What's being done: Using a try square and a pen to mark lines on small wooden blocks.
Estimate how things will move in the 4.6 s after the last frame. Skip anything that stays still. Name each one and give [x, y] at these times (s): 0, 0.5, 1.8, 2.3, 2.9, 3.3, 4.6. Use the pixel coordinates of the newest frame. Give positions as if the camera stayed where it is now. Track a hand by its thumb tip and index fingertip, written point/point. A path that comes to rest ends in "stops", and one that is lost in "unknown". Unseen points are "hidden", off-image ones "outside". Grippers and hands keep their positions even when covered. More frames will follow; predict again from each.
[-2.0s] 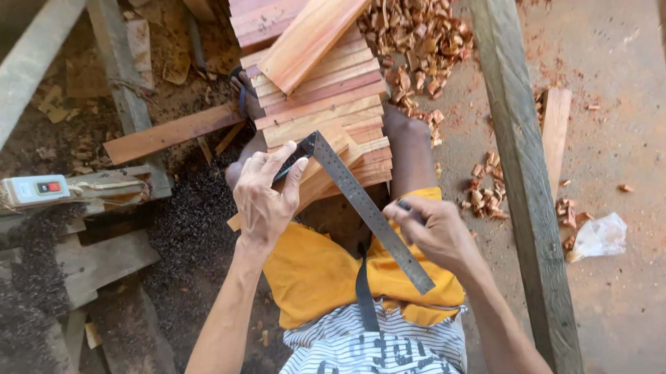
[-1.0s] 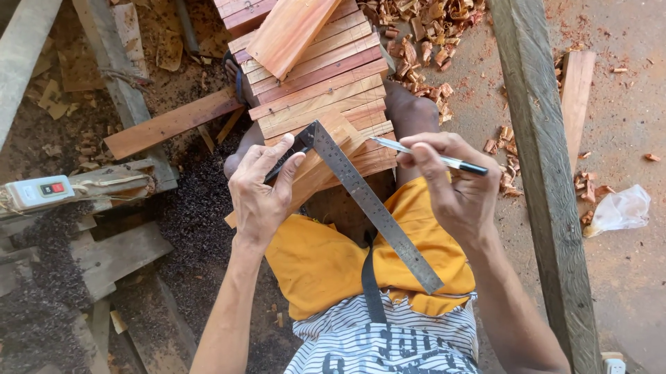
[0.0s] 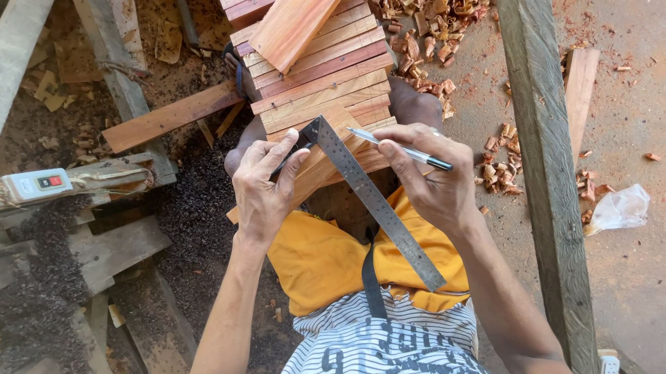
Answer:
metal try square with black handle: [359, 182] [357, 183] [256, 192] [245, 209] [247, 210] stops
clear pen with black cap: [402, 150] [421, 172] [385, 182] [422, 171] [407, 145] [395, 143] [385, 143]
small tan wooden block: [298, 169] [292, 171] [290, 183] [279, 175] [276, 173] stops
left hand: [305, 154]/[293, 129] [301, 155]/[287, 132] [266, 233]/[241, 198] [281, 199]/[269, 181] stops
right hand: [385, 144]/[380, 133] [393, 170]/[393, 166] [366, 186]/[370, 169] [438, 141]/[400, 149] [380, 150]/[377, 139] [370, 144]/[365, 138] [359, 146]/[355, 142]

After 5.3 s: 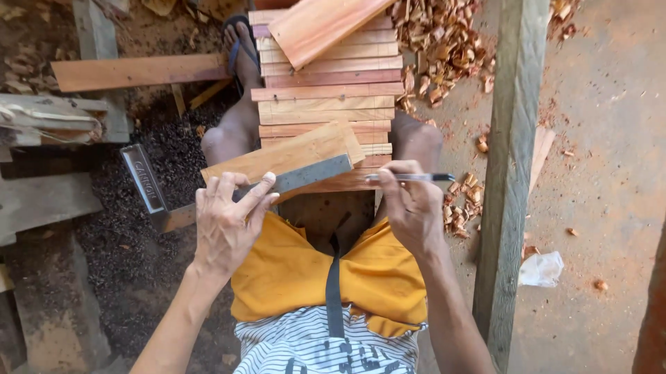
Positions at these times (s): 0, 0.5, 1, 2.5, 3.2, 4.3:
metal try square with black handle: [239, 193] [307, 158] [333, 127] [328, 114] [369, 133] [389, 198]
clear pen with black cap: [412, 177] [375, 220] [376, 170] [379, 140] [390, 200] hidden
small tan wooden block: [281, 164] [289, 170] [288, 176] [276, 172] [309, 173] [475, 332]
left hand: [276, 201]/[272, 177] [311, 127]/[286, 119] [340, 218]/[342, 168] [323, 204]/[337, 177] [302, 222]/[296, 158] outside/[477, 292]
right hand: [382, 177]/[379, 176] [343, 233]/[340, 228] [357, 186]/[352, 184] [356, 131]/[352, 121] [372, 202]/[368, 214] [397, 266]/[390, 272]

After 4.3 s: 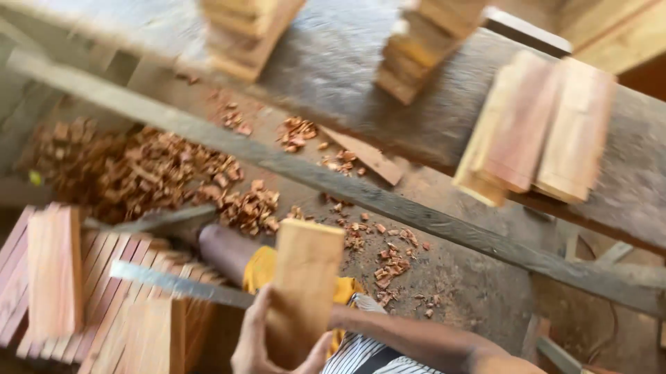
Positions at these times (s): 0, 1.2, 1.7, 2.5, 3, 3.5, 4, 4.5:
metal try square with black handle: [213, 293] [258, 221] [173, 298] [146, 340] [145, 338] [143, 340] [131, 344] [122, 350]
clear pen with black cap: hidden [317, 240] [244, 299] [215, 319] [216, 319] [213, 321] [214, 282] [144, 337]
small tan wooden block: [149, 335] [149, 335] outside outside [154, 370] [153, 370] outside outside
left hand: [323, 330]/[260, 284] outside outside/[143, 367] [209, 368]/[183, 350] [209, 365]/[182, 347] [208, 365]/[182, 348] [202, 368]/[176, 353] [199, 371]/[173, 357]
right hand: [283, 299]/[289, 305] [303, 250]/[316, 260] [235, 310]/[245, 314] [200, 344]/[203, 343] [200, 340]/[199, 341] [198, 340]/[199, 344] [192, 304]/[193, 312] [135, 345]/[127, 344]

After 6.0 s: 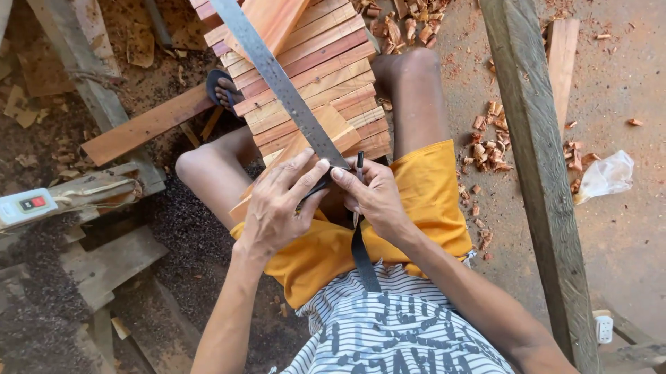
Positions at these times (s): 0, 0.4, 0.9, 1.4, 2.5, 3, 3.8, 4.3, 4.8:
metal try square with black handle: [297, 107] [298, 110] [298, 108] [299, 104] [295, 116] [429, 76] [329, 130] [305, 136] [317, 142]
clear pen with black cap: [358, 185] [357, 185] [358, 184] [403, 162] [353, 165] [482, 157] [398, 183] [375, 178] [389, 190]
small tan wooden block: [286, 166] [284, 169] [284, 166] [283, 162] hidden [297, 170] [297, 186] [287, 191] [297, 191]
left hand: [323, 194]/[324, 162] [323, 191]/[323, 159] [325, 190]/[324, 159] [323, 184]/[323, 155] [319, 189]/[320, 159] [294, 187]/[288, 165] [321, 204]/[307, 169] [333, 200]/[330, 173] [337, 204]/[336, 179]
right hand: [339, 171]/[332, 171] [339, 170]/[330, 169] [340, 169]/[332, 169] [405, 142]/[390, 151] [345, 164]/[344, 168] [451, 151]/[445, 160] [379, 184]/[376, 189] [358, 186]/[357, 190] [371, 199]/[367, 197]

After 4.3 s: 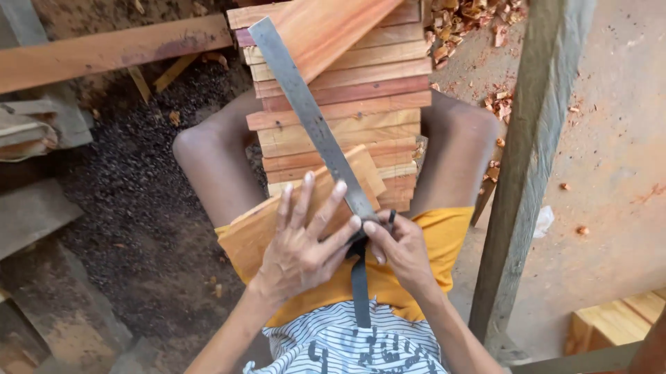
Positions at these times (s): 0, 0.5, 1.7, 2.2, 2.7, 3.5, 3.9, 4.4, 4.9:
metal try square with black handle: [331, 151] [335, 154] [335, 148] [331, 145] [357, 142] [547, 204] [517, 202] [505, 212] [505, 205]
clear pen with black cap: [390, 221] [398, 235] [407, 230] [396, 201] [419, 234] [533, 302] [527, 261] [531, 238] [528, 229]
small tan wooden block: [299, 216] [304, 212] [304, 208] [302, 206] [301, 207] [294, 218] [270, 204] [255, 216] [260, 221]
left hand: [348, 241]/[358, 216] [348, 244]/[357, 219] [345, 240]/[355, 216] [342, 240]/[353, 215] [329, 250]/[322, 195] [290, 234]/[301, 222] [299, 226]/[270, 216] [294, 235]/[246, 208] [302, 244]/[255, 217]
right hand: [370, 224]/[366, 225] [377, 238]/[370, 232] [389, 225]/[382, 219] [393, 191]/[382, 183] [394, 225]/[391, 226] [526, 274]/[510, 265] [525, 239]/[512, 238] [523, 218]/[513, 220] [517, 217]/[504, 217]

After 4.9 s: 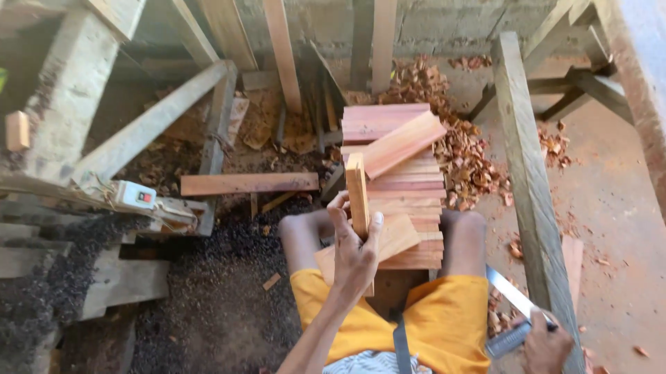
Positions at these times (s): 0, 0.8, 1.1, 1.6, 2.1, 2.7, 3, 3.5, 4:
metal try square with black handle: [522, 301] [523, 299] [525, 297] [512, 297] [513, 297] [512, 262] [512, 252] [515, 244] [501, 231]
clear pen with black cap: [549, 326] [553, 324] [556, 322] [543, 319] [543, 320] [545, 303] [544, 300] [536, 294] [505, 277]
small tan wooden block: [357, 197] [365, 195] [366, 196] [336, 197] [318, 196] [325, 197] [326, 204] [341, 219] [353, 231]
left hand: [376, 215]/[354, 196] [383, 211]/[360, 195] [385, 208]/[360, 192] [313, 187]/[318, 179] [295, 182]/[295, 183] [306, 186]/[313, 192] [304, 196]/[316, 199] [321, 215]/[328, 213] [328, 232]/[338, 231]
right hand: [536, 312]/[525, 315] [537, 307]/[527, 308] [537, 305]/[529, 304] [528, 306]/[521, 308] [527, 303]/[518, 305] [533, 282]/[522, 284] [533, 277]/[523, 280] [525, 268]/[525, 258] [486, 262]/[497, 241]

